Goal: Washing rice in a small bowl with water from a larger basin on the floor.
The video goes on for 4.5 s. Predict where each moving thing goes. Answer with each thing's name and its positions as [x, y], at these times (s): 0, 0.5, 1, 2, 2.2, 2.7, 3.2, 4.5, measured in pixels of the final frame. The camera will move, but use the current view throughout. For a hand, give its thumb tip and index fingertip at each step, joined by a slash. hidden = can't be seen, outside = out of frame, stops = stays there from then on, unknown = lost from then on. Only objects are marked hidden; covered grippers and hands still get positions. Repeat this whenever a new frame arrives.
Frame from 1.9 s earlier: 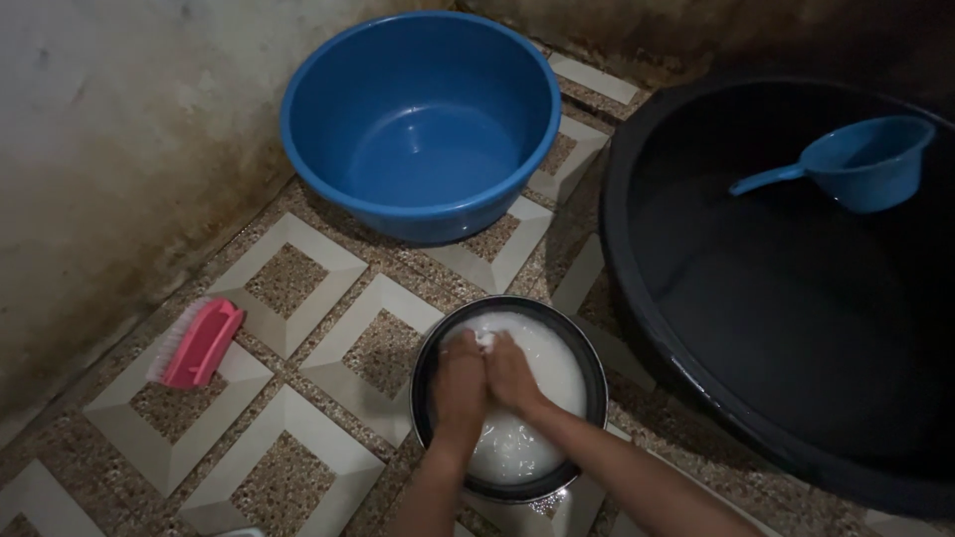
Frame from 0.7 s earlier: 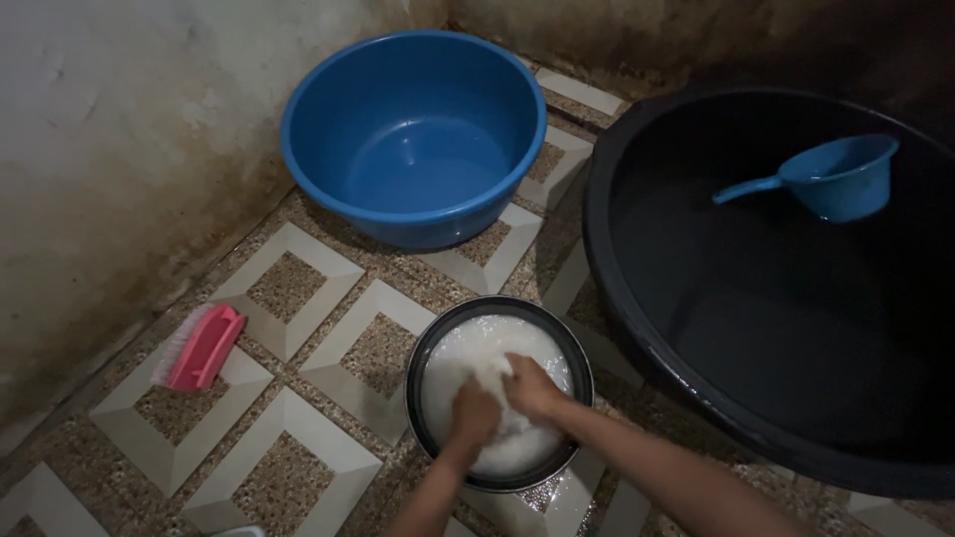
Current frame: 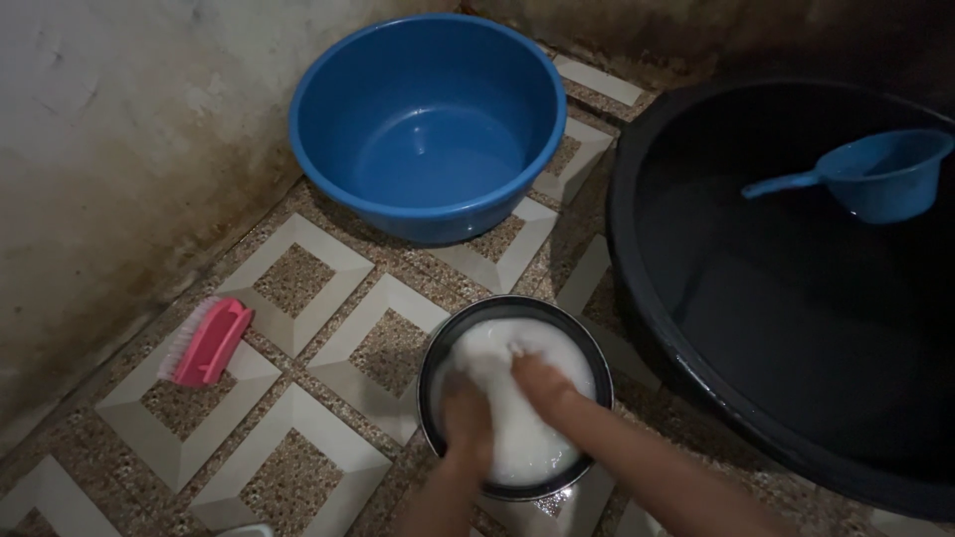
left hand: [474, 389]/[469, 383] [497, 397]/[497, 403] [480, 353]/[473, 353] [518, 392]/[475, 375] [512, 375]/[484, 350] [497, 371]/[502, 353] [491, 399]/[480, 397] [496, 388]/[487, 356]
right hand: [540, 399]/[514, 373] [516, 388]/[520, 386] [483, 342]/[488, 356] [516, 396]/[514, 387] [512, 377]/[509, 362] [505, 369]/[499, 330] [516, 392]/[515, 389] [515, 379]/[526, 376]

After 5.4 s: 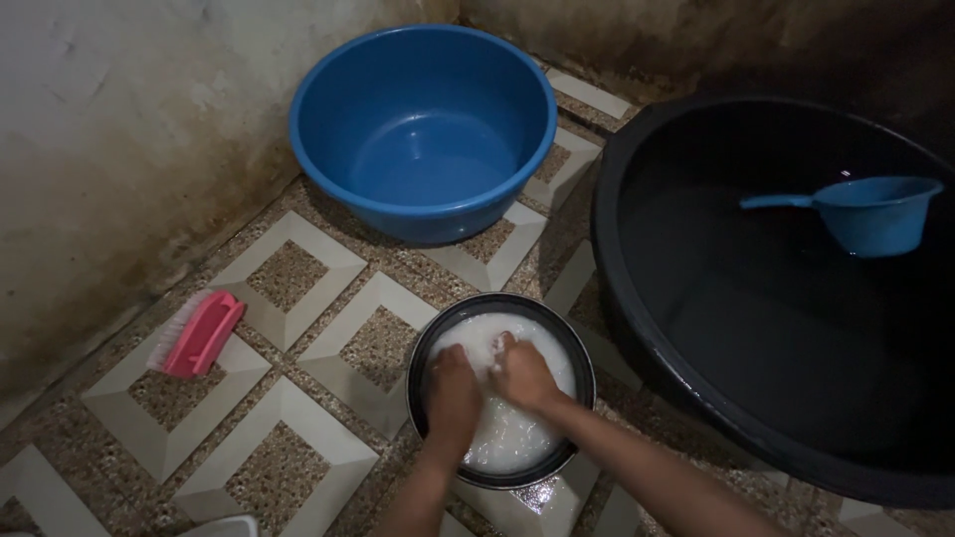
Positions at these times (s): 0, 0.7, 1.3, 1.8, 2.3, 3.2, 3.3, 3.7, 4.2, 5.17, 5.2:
small black bowl of rice: [501, 391] [501, 391] [501, 391] [515, 387] [549, 417] [577, 428] [585, 431] [592, 430] [603, 431] [547, 412] [542, 411]
left hand: [465, 368]/[462, 362] [471, 366]/[466, 331] [468, 347]/[447, 349] [429, 356]/[419, 341] [475, 355]/[459, 371] [522, 374]/[507, 370] [534, 374]/[523, 373] [558, 379]/[539, 418] [587, 387]/[569, 416] [492, 365]/[484, 384] [481, 364]/[475, 385]
right hand: [491, 369]/[504, 345] [487, 371]/[486, 334] [562, 372]/[586, 324] [575, 391]/[573, 379] [594, 401]/[596, 389] [604, 406]/[589, 403] [611, 402]/[599, 404] [617, 399]/[597, 407] [622, 410]/[608, 418] [615, 403]/[600, 407] [615, 400]/[599, 403]

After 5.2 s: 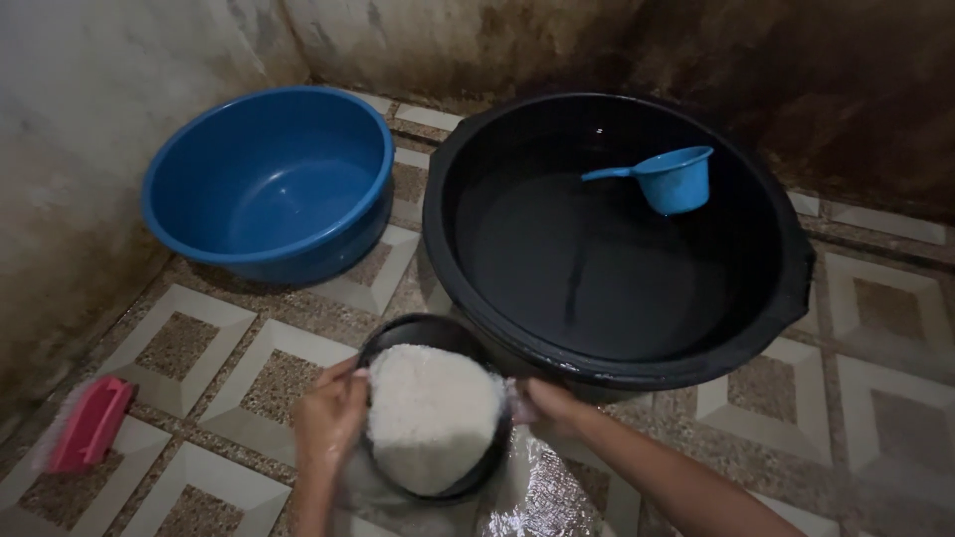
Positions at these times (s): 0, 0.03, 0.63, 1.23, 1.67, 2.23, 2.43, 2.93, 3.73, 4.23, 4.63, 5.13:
small black bowl of rice: [433, 407] [427, 408] [384, 432] stops
left hand: [362, 377]/[363, 397] [353, 380]/[355, 401] [300, 418]/[289, 455] [322, 439]/[310, 408] [340, 447]/[339, 419] [337, 441]/[344, 418] [349, 448]/[361, 432] [377, 441]/[384, 428] [386, 432]/[385, 428] [366, 410]/[380, 409] [363, 413]/[375, 405] [363, 417]/[371, 407]
right hand: [518, 387]/[506, 394] [517, 384]/[502, 390] [471, 372]/[470, 379] [355, 350]/[346, 350] [391, 371]/[384, 373] [398, 390]/[392, 386] [390, 382]/[387, 384] [400, 376]/[394, 376] [403, 387]/[395, 365] [392, 375]/[389, 367] [392, 398]/[390, 390] [382, 398]/[374, 385]

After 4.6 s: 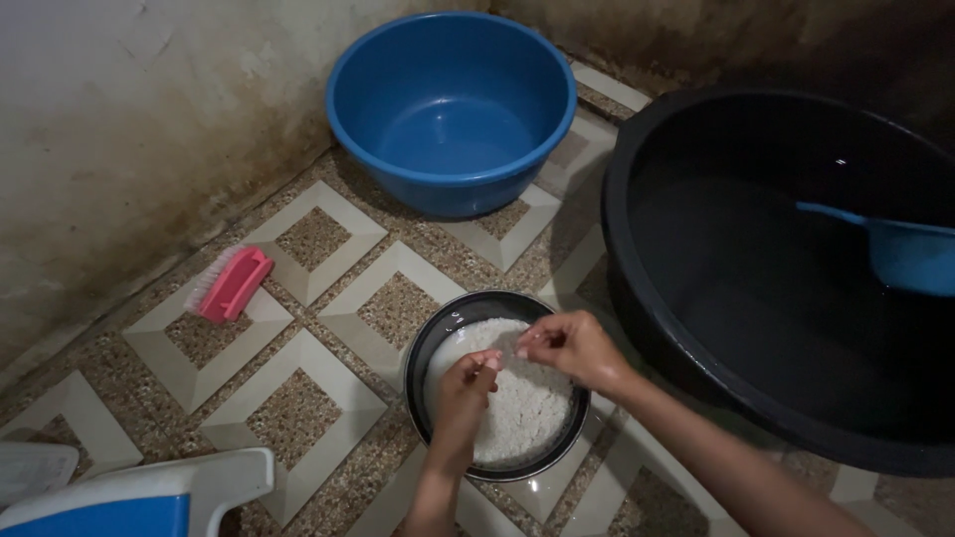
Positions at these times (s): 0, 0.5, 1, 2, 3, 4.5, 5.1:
left hand: [492, 361]/[501, 357] [496, 366]/[501, 358] [501, 360]/[500, 349] [390, 377]/[381, 364] [405, 359]/[402, 342] [409, 364]/[424, 349] [410, 371]/[409, 354]
right hand: [524, 356]/[522, 348] [522, 355]/[518, 339] [521, 346]/[507, 324] [522, 401]/[531, 364] [481, 374]/[486, 356] [478, 387]/[486, 380] [508, 416]/[508, 358]

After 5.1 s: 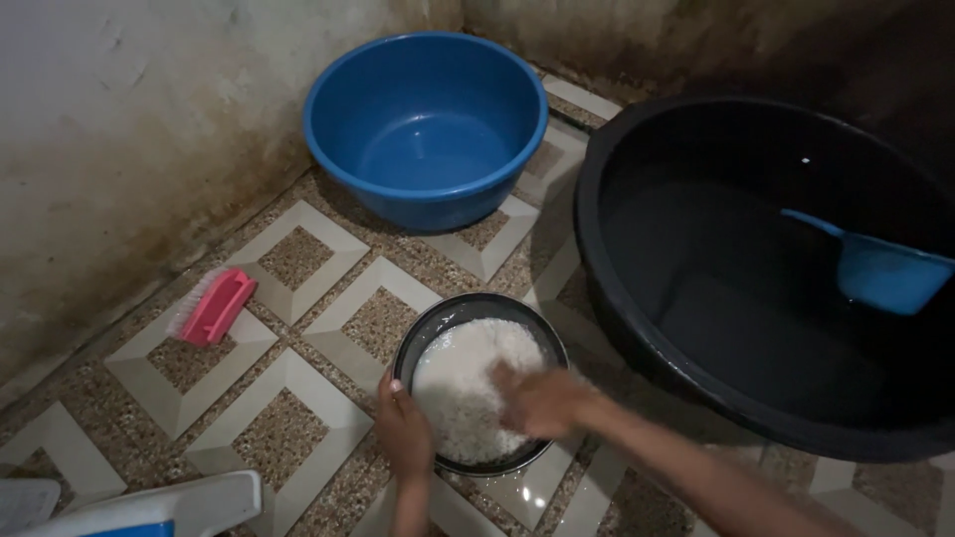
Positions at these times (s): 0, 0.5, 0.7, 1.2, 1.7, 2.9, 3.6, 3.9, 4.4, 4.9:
blue plastic water dipper: [889, 273] [889, 273] [889, 273] [889, 273] [850, 289] [509, 287] [652, 281] [676, 217] [550, 264] [758, 233]
left hand: [395, 382]/[394, 365] [412, 345]/[387, 331] [467, 343]/[437, 327] [744, 314]/[748, 280] [731, 313]/[722, 313] [506, 345]/[505, 335] [553, 331]/[535, 309] [555, 331]/[559, 328] [527, 348]/[525, 336] [494, 351]/[487, 350]
right hand: [493, 421]/[492, 364] [476, 395]/[459, 374] [521, 367]/[500, 349] [926, 261]/outside [856, 290]/[865, 284] [530, 310]/[544, 308] [669, 299]/[660, 290] [665, 260]/[657, 247] [551, 315]/[584, 235] [732, 280]/[786, 218]

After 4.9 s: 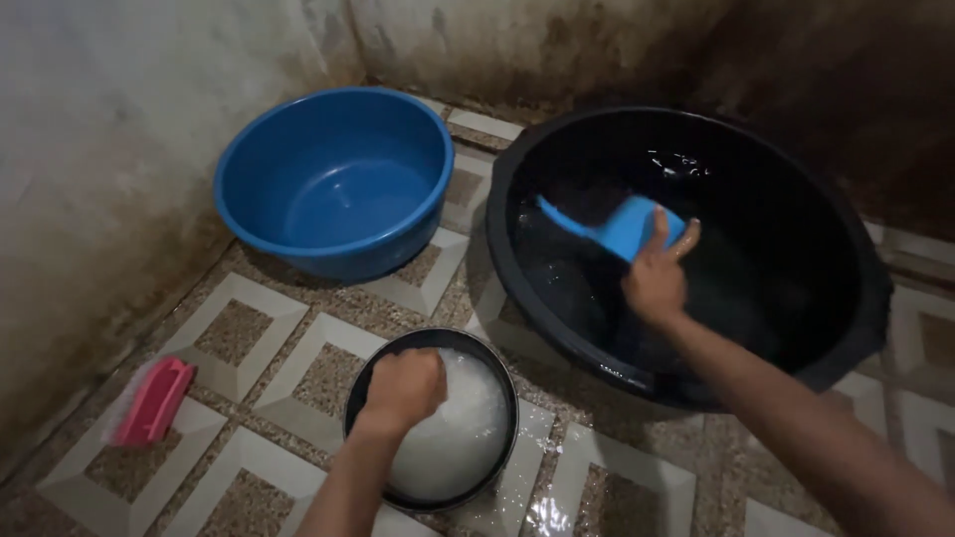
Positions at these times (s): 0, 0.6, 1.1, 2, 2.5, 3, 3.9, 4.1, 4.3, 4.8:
blue plastic water dipper: [637, 230] [574, 245] [470, 291] [503, 229] stops
left hand: [434, 381]/[428, 381] [468, 348]/[474, 340] [465, 374]/[463, 361] [437, 415]/[438, 408] [435, 435]/[428, 423] [450, 420]/[448, 439] [438, 385]/[436, 403] [440, 399]/[432, 381] [439, 414]/[440, 398] [449, 431]/[447, 430]
right hand: [639, 272]/[668, 210] [584, 281]/[580, 261] [493, 325]/[531, 265] [468, 410]/[466, 396] [494, 414]/[488, 394] [473, 424]/[474, 422] [458, 375]/[465, 397] [449, 386]/[455, 383] [460, 417]/[460, 411] [492, 415]/[495, 417]

